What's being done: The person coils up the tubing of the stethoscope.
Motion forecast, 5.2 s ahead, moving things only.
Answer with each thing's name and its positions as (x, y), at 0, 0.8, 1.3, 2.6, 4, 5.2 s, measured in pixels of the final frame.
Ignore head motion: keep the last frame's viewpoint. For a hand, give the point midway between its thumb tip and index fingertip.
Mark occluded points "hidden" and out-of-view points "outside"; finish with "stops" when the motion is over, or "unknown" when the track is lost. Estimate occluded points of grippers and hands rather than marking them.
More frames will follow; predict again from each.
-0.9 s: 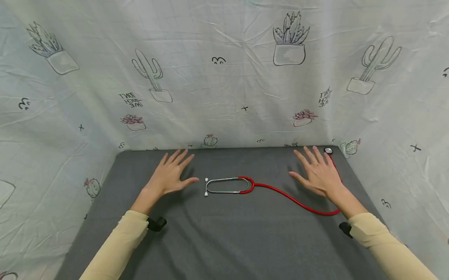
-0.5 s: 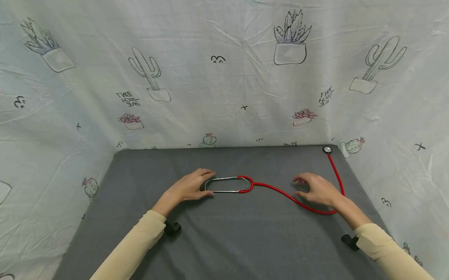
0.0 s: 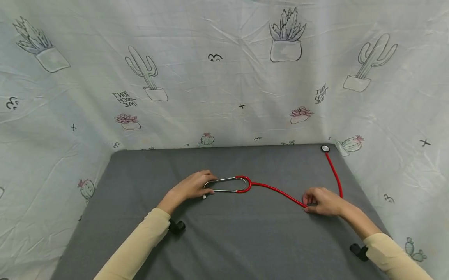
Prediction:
red stethoscope: (251, 184) (249, 186) (258, 184) (263, 184) (243, 156) (240, 155)
left hand: (214, 187) (211, 186) (220, 186) (232, 189) (219, 165) (216, 164)
right hand: (303, 209) (285, 177) (256, 163) (241, 174) (234, 195) (232, 190)

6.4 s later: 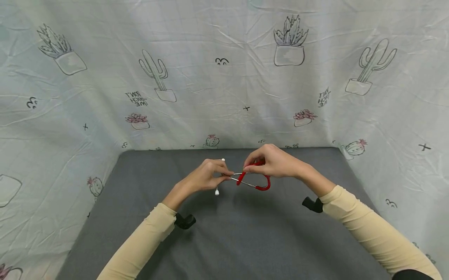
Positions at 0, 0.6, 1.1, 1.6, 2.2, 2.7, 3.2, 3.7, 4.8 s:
red stethoscope: (253, 177) (258, 178) (259, 178) (258, 178) (254, 174) (250, 161) (246, 153) (245, 152) (236, 148)
left hand: (229, 180) (234, 182) (235, 182) (232, 182) (229, 177) (226, 167) (226, 161) (225, 160) (216, 155)
right hand: (243, 174) (247, 164) (248, 162) (249, 164) (244, 172) (239, 176) (237, 175) (238, 175) (243, 176)

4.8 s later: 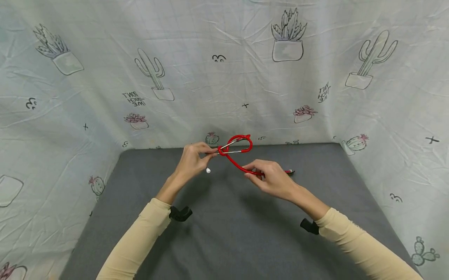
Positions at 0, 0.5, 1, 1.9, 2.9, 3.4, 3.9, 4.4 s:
red stethoscope: (234, 146) (240, 161) (246, 168) (252, 171) (249, 164) (242, 157) (239, 154) (238, 153)
left hand: (215, 154) (220, 164) (225, 172) (230, 176) (227, 170) (222, 163) (219, 160) (220, 160)
right hand: (242, 175) (247, 174) (246, 165) (245, 158) (243, 162) (239, 164) (235, 169) (234, 168)

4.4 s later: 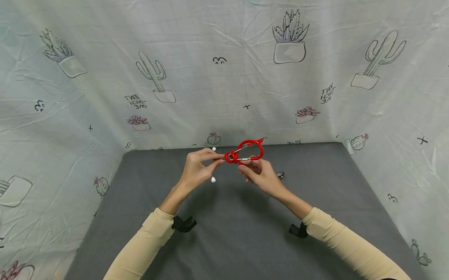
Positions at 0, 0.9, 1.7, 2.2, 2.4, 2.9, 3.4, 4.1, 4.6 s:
red stethoscope: (241, 153) (235, 153) (231, 147) (231, 148) (228, 147) (234, 161) (246, 178) (255, 184) (257, 180)
left hand: (222, 161) (217, 162) (214, 156) (213, 157) (211, 156) (216, 166) (227, 181) (235, 186) (237, 183)
right hand: (236, 168) (242, 181) (240, 186) (243, 186) (245, 186) (254, 183) (252, 166) (253, 155) (254, 161)

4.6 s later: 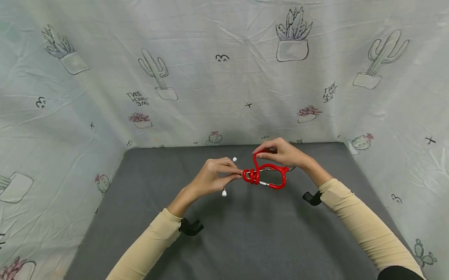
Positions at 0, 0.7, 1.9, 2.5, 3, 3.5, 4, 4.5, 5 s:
red stethoscope: (259, 176) (253, 164) (240, 149) (241, 150) (237, 146) (234, 147) (233, 144) (240, 161) (255, 176)
left hand: (239, 178) (234, 169) (221, 156) (223, 156) (220, 153) (216, 153) (216, 152) (224, 167) (236, 179)
right hand: (255, 157) (252, 166) (250, 167) (243, 179) (247, 182) (252, 186) (243, 198) (252, 173) (254, 149)

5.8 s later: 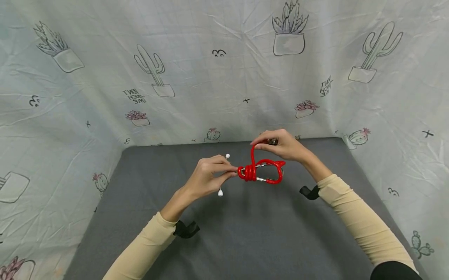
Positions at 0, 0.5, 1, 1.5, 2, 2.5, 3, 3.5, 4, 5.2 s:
red stethoscope: (255, 172) (252, 165) (241, 149) (236, 144) (239, 146) (240, 144) (246, 145) (248, 150) (248, 155) (246, 153)
left hand: (234, 176) (232, 168) (221, 156) (217, 152) (220, 154) (221, 151) (228, 153) (229, 156) stops
right hand: (253, 149) (252, 155) (245, 156) (242, 161) (244, 166) (257, 158) (254, 161) (249, 171) (251, 164) (256, 152)

